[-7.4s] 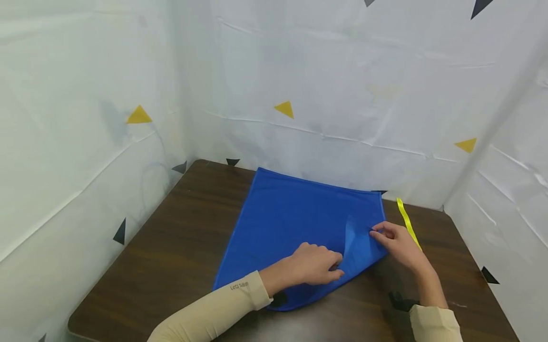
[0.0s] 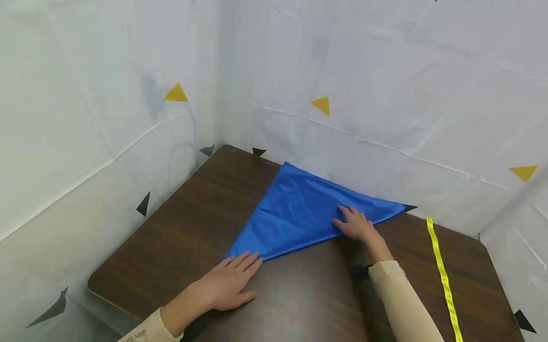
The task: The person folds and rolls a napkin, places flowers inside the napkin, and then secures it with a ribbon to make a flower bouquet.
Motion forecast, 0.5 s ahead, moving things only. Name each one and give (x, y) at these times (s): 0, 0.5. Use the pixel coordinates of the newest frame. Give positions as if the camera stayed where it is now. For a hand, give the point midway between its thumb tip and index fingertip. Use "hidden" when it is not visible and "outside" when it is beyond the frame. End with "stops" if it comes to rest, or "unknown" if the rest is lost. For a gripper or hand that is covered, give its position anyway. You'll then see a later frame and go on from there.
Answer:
left hand: (263, 273) (250, 278)

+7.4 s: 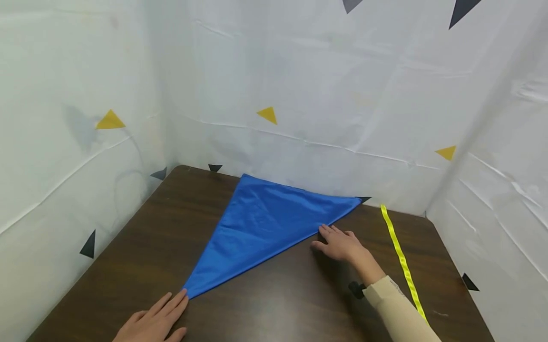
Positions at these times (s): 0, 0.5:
right hand: (316, 232) (327, 222)

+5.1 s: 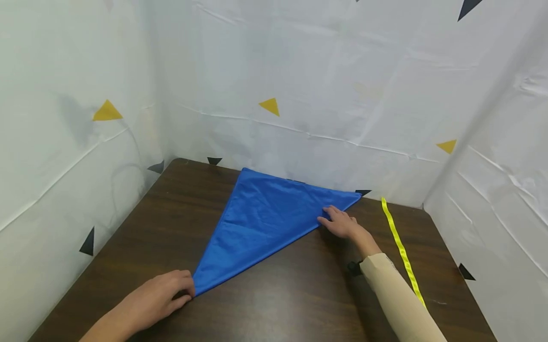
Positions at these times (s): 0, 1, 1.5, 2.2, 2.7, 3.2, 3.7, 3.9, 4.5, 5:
left hand: (198, 296) (198, 294) (198, 295) (200, 290) (207, 284) (207, 287) (203, 292) (202, 290) stops

